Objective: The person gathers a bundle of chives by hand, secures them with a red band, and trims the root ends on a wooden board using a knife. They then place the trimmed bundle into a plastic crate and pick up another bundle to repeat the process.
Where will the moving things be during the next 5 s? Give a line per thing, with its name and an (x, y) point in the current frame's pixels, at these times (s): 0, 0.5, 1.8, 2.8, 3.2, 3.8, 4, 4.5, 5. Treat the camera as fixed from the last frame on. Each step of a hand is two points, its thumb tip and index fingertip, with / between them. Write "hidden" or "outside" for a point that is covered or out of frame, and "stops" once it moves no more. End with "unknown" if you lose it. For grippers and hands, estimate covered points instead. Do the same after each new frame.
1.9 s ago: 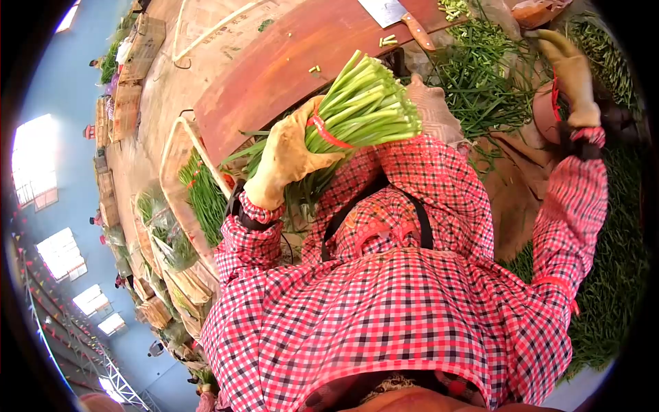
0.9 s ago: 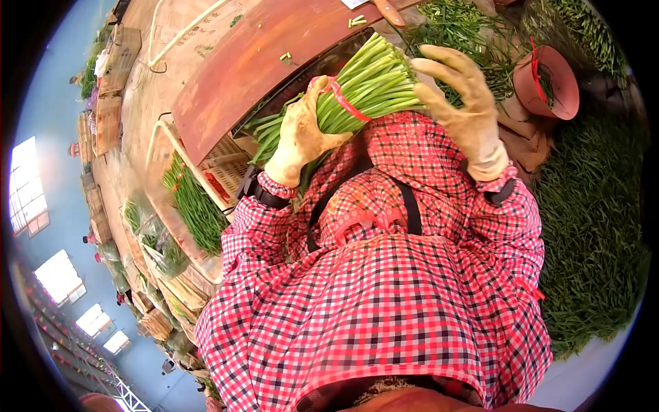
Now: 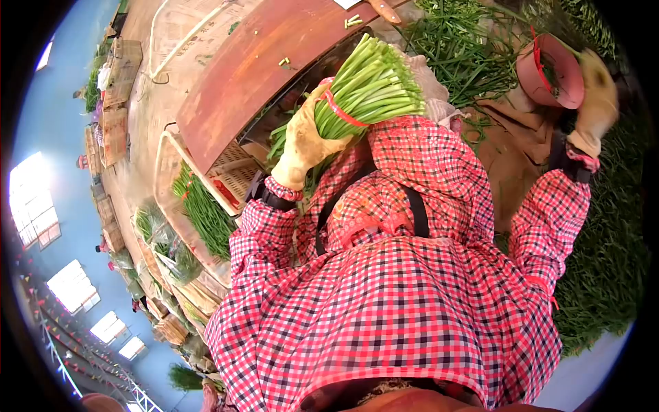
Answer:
right hand: (586, 65)/(584, 51) (397, 104)/(413, 84) (397, 103)/(403, 98) (608, 85)/(601, 78) (436, 98)/(437, 74) (386, 100)/(388, 79) (392, 97)/(400, 80) (475, 85)/(475, 76) (388, 108)/(396, 99)

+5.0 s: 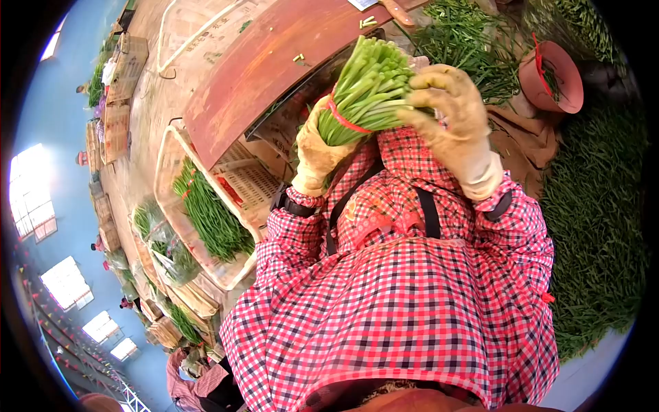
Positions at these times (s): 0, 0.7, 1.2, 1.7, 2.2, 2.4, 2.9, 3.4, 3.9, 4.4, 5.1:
chive bundle with red band: (348, 113) (348, 122) (333, 123) (339, 130) (355, 126) (358, 127) (364, 124) (366, 121) (360, 122) (356, 125) (342, 125)
left hand: (363, 132)/(335, 95) (362, 140)/(334, 100) (352, 144)/(325, 104) (356, 148)/(332, 106) (362, 146)/(339, 104) (363, 149)/(342, 105) (366, 150)/(348, 103) (367, 147)/(349, 100) (365, 147)/(345, 101) (362, 148)/(342, 105) (352, 148)/(331, 103)
right hand: (407, 104)/(414, 95) (415, 125)/(420, 115) (433, 90)/(421, 75) (382, 94)/(372, 79) (405, 82)/(400, 77) (415, 77)/(407, 72) (422, 80)/(421, 80) (423, 79)/(426, 79) unknown

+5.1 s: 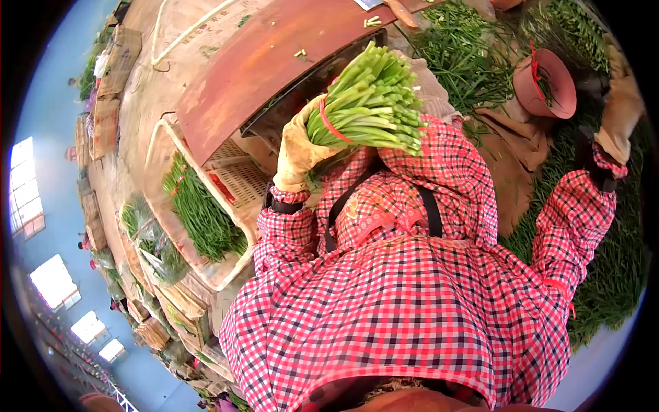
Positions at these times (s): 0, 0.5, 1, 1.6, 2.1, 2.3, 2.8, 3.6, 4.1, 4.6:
chive bundle with red band: (340, 119) (328, 115) (330, 116) (341, 114) (347, 111) (351, 111) (335, 110) (336, 108) (334, 110) (338, 114)
left hand: (350, 144)/(329, 96) (348, 139)/(324, 94) (347, 141)/(324, 96) (357, 139)/(333, 94) (360, 137)/(338, 94) (362, 138)/(341, 93) (349, 138)/(326, 94) (353, 132)/(331, 90) (352, 133)/(330, 91) (357, 133)/(335, 95)
right hand: (604, 63)/(598, 40) (422, 88)/(407, 69) (435, 73)/(427, 57) (402, 106)/(404, 93) (419, 96)/(424, 97) (429, 97)/(430, 97) (534, 61)/(532, 37) (393, 84)/(392, 85) (434, 84)/(422, 52) (403, 112)/(378, 80)

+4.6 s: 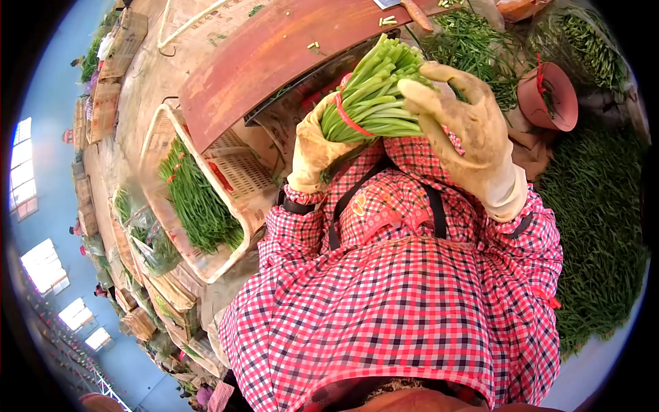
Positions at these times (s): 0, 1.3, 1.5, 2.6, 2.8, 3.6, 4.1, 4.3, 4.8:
chive bundle with red band: (350, 113) (357, 131) (355, 130) (345, 118) (342, 118) (383, 106) (387, 108) (383, 98) (363, 87)
left hand: (369, 134)/(348, 94) (368, 151)/(352, 104) (365, 152)/(349, 104) (360, 143)/(342, 96) (361, 143)/(344, 96) (379, 139)/(375, 86) (387, 150)/(364, 77) (384, 130)/(371, 73) (354, 110)/(356, 78)
right hand: (423, 115)/(406, 81) (459, 87)/(448, 76) (461, 76)/(452, 84) (430, 130)/(427, 116) (491, 102)/(476, 107) (471, 85)/(472, 76) (489, 72)/(488, 68) (511, 87)/(515, 90) (465, 96)/(463, 90)

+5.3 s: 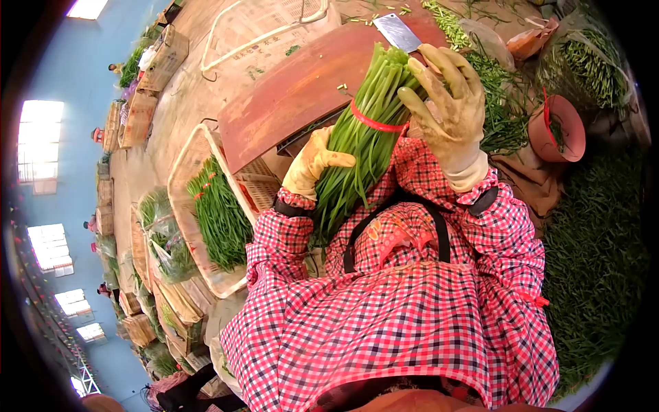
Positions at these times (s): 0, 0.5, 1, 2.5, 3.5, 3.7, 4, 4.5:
chive bundle with red band: (364, 137) (368, 138) (357, 149) (354, 149) (357, 156) (334, 156) (297, 151) (229, 168)
left hand: (360, 162)/(364, 125) (362, 158)/(365, 129) (348, 169)/(357, 131) (348, 183)/(347, 132) (345, 180)/(354, 140) (322, 173)/(327, 135) (286, 166)/(294, 137) (203, 177)/(207, 164)
right hand: (406, 94)/(408, 72) (421, 82)/(416, 76) (468, 81)/(466, 76) (428, 121)/(423, 98) (593, 71)/(568, 63) (568, 109)/(572, 113) (410, 113)/(410, 89) (310, 213)/(303, 179)

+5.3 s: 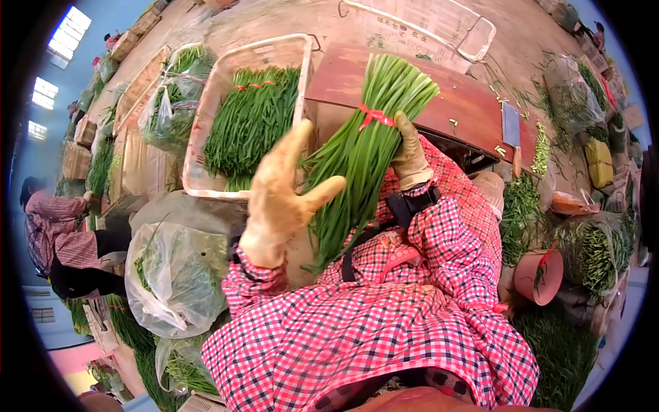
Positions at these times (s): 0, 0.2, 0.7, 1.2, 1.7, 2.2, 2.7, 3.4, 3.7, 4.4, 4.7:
chive bundle with red band: (366, 149) (368, 166) (367, 161) (386, 185) (393, 191) (395, 198) (377, 190) (377, 190) (377, 192) (295, 192) (197, 168)
left hand: (341, 182)/(301, 123) (345, 180)/(323, 121) (363, 196)/(349, 142) (374, 218)/(351, 158) (381, 228)/(363, 153) (400, 239)/(370, 172) (364, 221)/(352, 170) (359, 218)/(357, 172) (359, 217)/(357, 173) (298, 215)/(281, 173) (208, 182)/(179, 156)
right hand: (402, 112)/(376, 110) (420, 129)/(382, 117) (424, 132)/(390, 122) (441, 154)/(426, 137) (452, 162)/(437, 143) (450, 166)/(433, 146) (486, 152)/(445, 115) (438, 143)/(434, 135) (434, 132)/(430, 127) (466, 137)/(464, 146) (471, 146)/(467, 154)

